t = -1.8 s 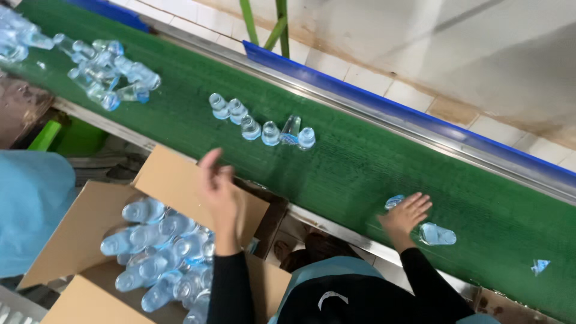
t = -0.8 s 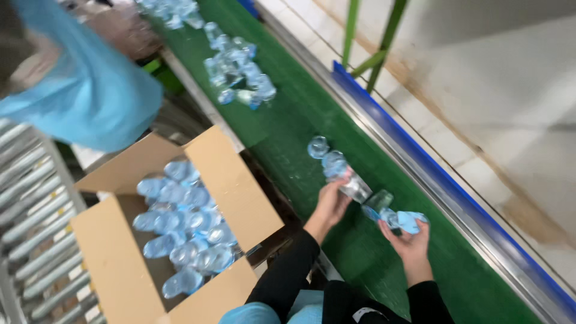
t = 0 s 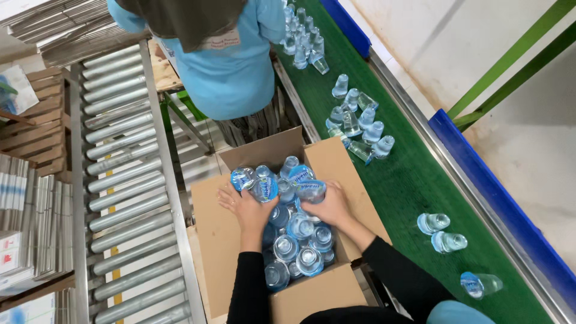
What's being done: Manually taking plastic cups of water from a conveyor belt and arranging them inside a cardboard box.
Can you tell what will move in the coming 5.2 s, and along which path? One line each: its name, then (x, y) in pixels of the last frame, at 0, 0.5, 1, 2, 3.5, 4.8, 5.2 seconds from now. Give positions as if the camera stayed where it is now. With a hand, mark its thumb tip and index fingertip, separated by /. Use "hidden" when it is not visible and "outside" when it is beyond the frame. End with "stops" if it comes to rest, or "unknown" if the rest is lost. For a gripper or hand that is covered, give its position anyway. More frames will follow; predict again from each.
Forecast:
open cardboard box: (290, 229) (290, 229) (290, 229) (290, 229) (290, 229) (284, 246) (281, 243)
bunch of water cups: (306, 184) (290, 174) (290, 174) (290, 174) (290, 174) hidden hidden
bunch of water cups: hidden (386, 163) (397, 197) (265, 211) (264, 228) hidden hidden
bunch of water cups: (440, 232) (440, 232) (482, 299) (427, 264) (296, 212) hidden hidden
bunch of water cups: hidden hidden hidden (398, 214) (442, 299) (278, 289) hidden
bunch of water cups: hidden hidden hidden (440, 232) outside (333, 266) hidden
left hand: (282, 201)/(249, 197) (276, 200)/(237, 198) (404, 220)/(413, 181) (290, 237)/(266, 216) outside (228, 313)/(198, 308) (227, 308)/(225, 317)
right hand: (301, 211)/(310, 194) (340, 187)/(341, 186) (441, 309)/(456, 320) (437, 299)/(418, 271) outside (369, 227)/(344, 199) (322, 247)/(323, 248)

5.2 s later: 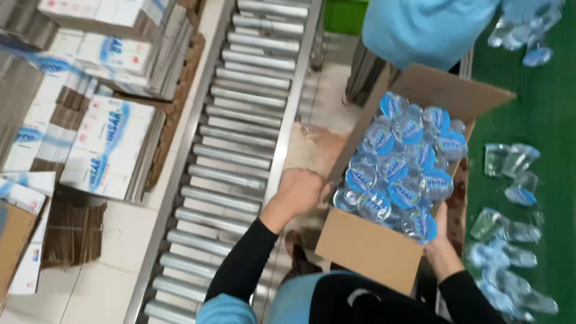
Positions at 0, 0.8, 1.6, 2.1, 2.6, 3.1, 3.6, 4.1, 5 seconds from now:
open cardboard box: (400, 171) outside hidden hidden hidden hidden hidden hidden hidden
white INSAR cardboard box: hidden hidden hidden outside (462, 248) (390, 220) (422, 208) (402, 199) (395, 194)
left hand: (328, 189)/(317, 195) (124, 284)/(99, 287) unknown
right hand: (433, 199)/(420, 203) (279, 261)/(278, 268) unknown

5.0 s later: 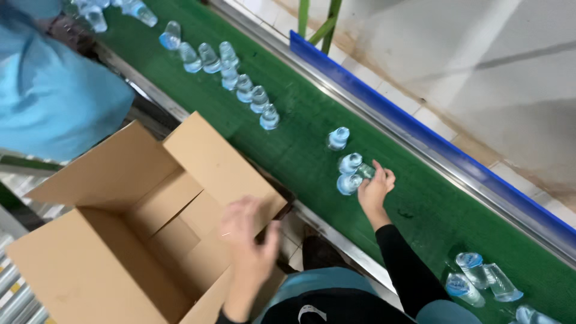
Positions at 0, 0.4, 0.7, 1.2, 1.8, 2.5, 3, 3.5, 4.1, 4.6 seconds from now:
bunch of water cups: (349, 175) (368, 191) (367, 199) (146, 235) (136, 220) (144, 226) stops
bunch of water cups: (365, 172) (433, 214) (370, 165) (178, 212) (153, 224) (192, 214) (192, 214) hidden hidden hidden
bunch of water cups: hidden hidden hidden (275, 169) (275, 169) (330, 150) (271, 208) (167, 250) (173, 252) (173, 252)
bunch of water cups: hidden hidden hidden (296, 192) (296, 192) (427, 197) (333, 179) (199, 234) (211, 237) (211, 237)
bunch of water cups: hidden hidden hidden hidden hidden hidden hidden (349, 171) (349, 171) (370, 175)
left hand: (272, 232)/(257, 212) (371, 217)/(372, 196) (373, 223)/(368, 204) (168, 230)/(146, 231) (165, 217)/(144, 216) (351, 164)/(336, 148) (293, 220)/(271, 213) (198, 241)/(181, 238) (378, 204)/(356, 168) (392, 176)/(370, 168)
right hand: (359, 185)/(371, 160) (410, 225)/(423, 203) (372, 185)/(365, 159) (203, 206)/(192, 187) (181, 248)/(165, 239) (415, 197)/(434, 178) (330, 184)/(335, 166) (223, 261)/(201, 248) (417, 201)/(426, 185) (485, 224)/(503, 190)

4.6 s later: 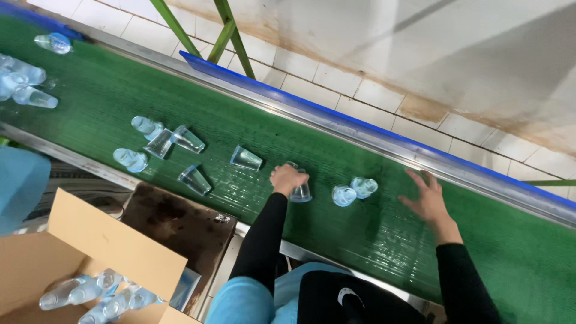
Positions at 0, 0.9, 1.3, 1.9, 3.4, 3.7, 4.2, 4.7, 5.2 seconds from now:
bunch of water cups: (297, 183) (142, 323) outside outside hidden hidden hidden hidden hidden
bunch of water cups: (354, 192) (36, 281) (70, 271) (70, 271) hidden hidden hidden hidden hidden
bunch of water cups: hidden hidden (159, 205) (238, 199) (52, 283) (64, 286) (64, 286) hidden hidden
bunch of water cups: hidden hidden (232, 231) (333, 222) (94, 258) (94, 258) hidden hidden hidden
bunch of water cups: hidden hidden hidden hidden (207, 160) (207, 160) (238, 175) (112, 252) (96, 296)
bunch of water cups: hidden hidden hidden hidden (308, 219) (341, 234) (374, 228) (342, 227) outside
left hand: (311, 181)/(292, 177) outside/(151, 320) outside (244, 186)/(241, 206) (117, 269)/(86, 271) (231, 191)/(224, 182) (228, 179)/(236, 175) (145, 263)/(111, 255) (113, 311)/(102, 316)
right hand: (398, 207)/(404, 173) (37, 284)/(10, 282) (148, 249)/(133, 240) (328, 250)/(333, 232) (213, 230)/(209, 226) (342, 263)/(349, 237) (360, 245)/(359, 240) (345, 236)/(344, 230) outside

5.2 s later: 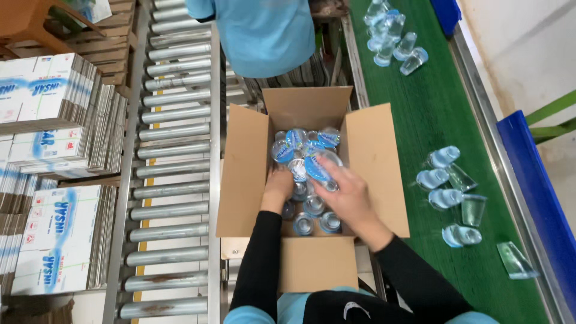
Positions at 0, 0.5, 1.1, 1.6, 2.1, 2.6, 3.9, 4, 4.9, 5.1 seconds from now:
bunch of water cups: (290, 167) (277, 162) (277, 162) hidden hidden hidden hidden hidden hidden hidden
bunch of water cups: hidden (458, 206) (447, 247) (444, 251) (270, 226) (300, 198) (301, 209) (301, 209) hidden hidden
bunch of water cups: (461, 236) (461, 236) outside (500, 291) (322, 193) (335, 185) (335, 185) hidden hidden hidden
bunch of water cups: hidden hidden hidden hidden hidden (426, 171) (301, 238) (298, 234) (280, 294) hidden
bunch of water cups: hidden hidden hidden hidden (461, 169) (461, 169) (373, 221) (339, 221) (316, 267) hidden
bunch of water cups: hidden hidden hidden hidden hidden hidden (432, 223) (432, 223) (432, 223) (442, 264)
bunch of water cups: hidden hidden hidden hidden hidden hidden (486, 228) (486, 228) (446, 273) outside
left hand: (297, 186)/(289, 181) (348, 192)/(349, 183) (455, 243)/(446, 254) (446, 278)/(448, 249) (273, 276)/(272, 222) (305, 234)/(308, 209) (332, 275)/(329, 257) (325, 268)/(314, 242) (417, 312)/(410, 273) (448, 301)/(429, 262)
right hand: (314, 191)/(317, 167) (413, 225)/(422, 231) outside (481, 313)/(497, 298) (307, 219)/(313, 179) (372, 193)/(361, 194) (377, 236)/(365, 230) (338, 256)/(349, 240) (430, 266)/(460, 260) outside

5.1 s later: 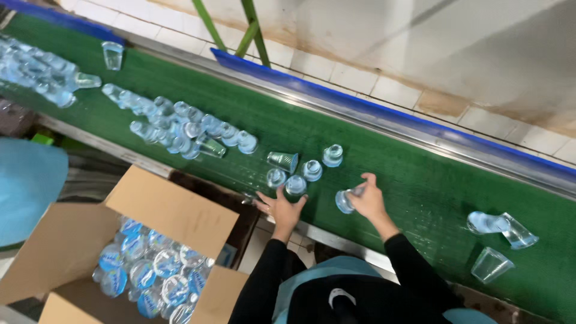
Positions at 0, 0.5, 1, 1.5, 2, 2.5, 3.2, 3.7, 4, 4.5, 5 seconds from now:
bunch of water cups: (286, 183) (329, 187) (131, 197) (146, 188) (145, 200) (145, 200) hidden hidden hidden hidden hidden
bunch of water cups: (349, 199) (370, 202) (187, 166) (174, 163) (168, 173) (168, 173) hidden hidden hidden hidden hidden
bunch of water cups: hidden hidden hidden hidden (301, 175) (275, 191) (169, 223) (170, 230) (171, 235) hidden hidden
bunch of water cups: hidden hidden hidden (348, 181) (348, 181) (383, 185) (201, 198) hidden hidden hidden hidden
bunch of water cups: hidden hidden hidden hidden hidden hidden (297, 188) (352, 203) (357, 212) (180, 233) (102, 323)
bunch of water cups: hidden hidden hidden hidden hidden hidden (317, 187) (394, 216) (380, 226) (234, 129) (135, 182)
left hand: (306, 203)/(283, 187) (335, 212)/(325, 199) (151, 200)/(136, 199) (170, 198)/(145, 190) (315, 193)/(304, 175) (279, 209)/(273, 199) (192, 231)/(166, 224) (344, 234)/(356, 208) (359, 235)/(362, 217) (206, 254)/(193, 239) outside/(124, 315)
right hand: (347, 199)/(363, 181) (365, 207)/(378, 195) (194, 169)/(192, 132) (195, 195)/(187, 168) (366, 211)/(381, 186) (376, 184)/(393, 176) (205, 225)/(191, 199) (378, 234)/(404, 210) (372, 244)/(395, 212) (268, 154)/(251, 139) (166, 173)/(141, 182)

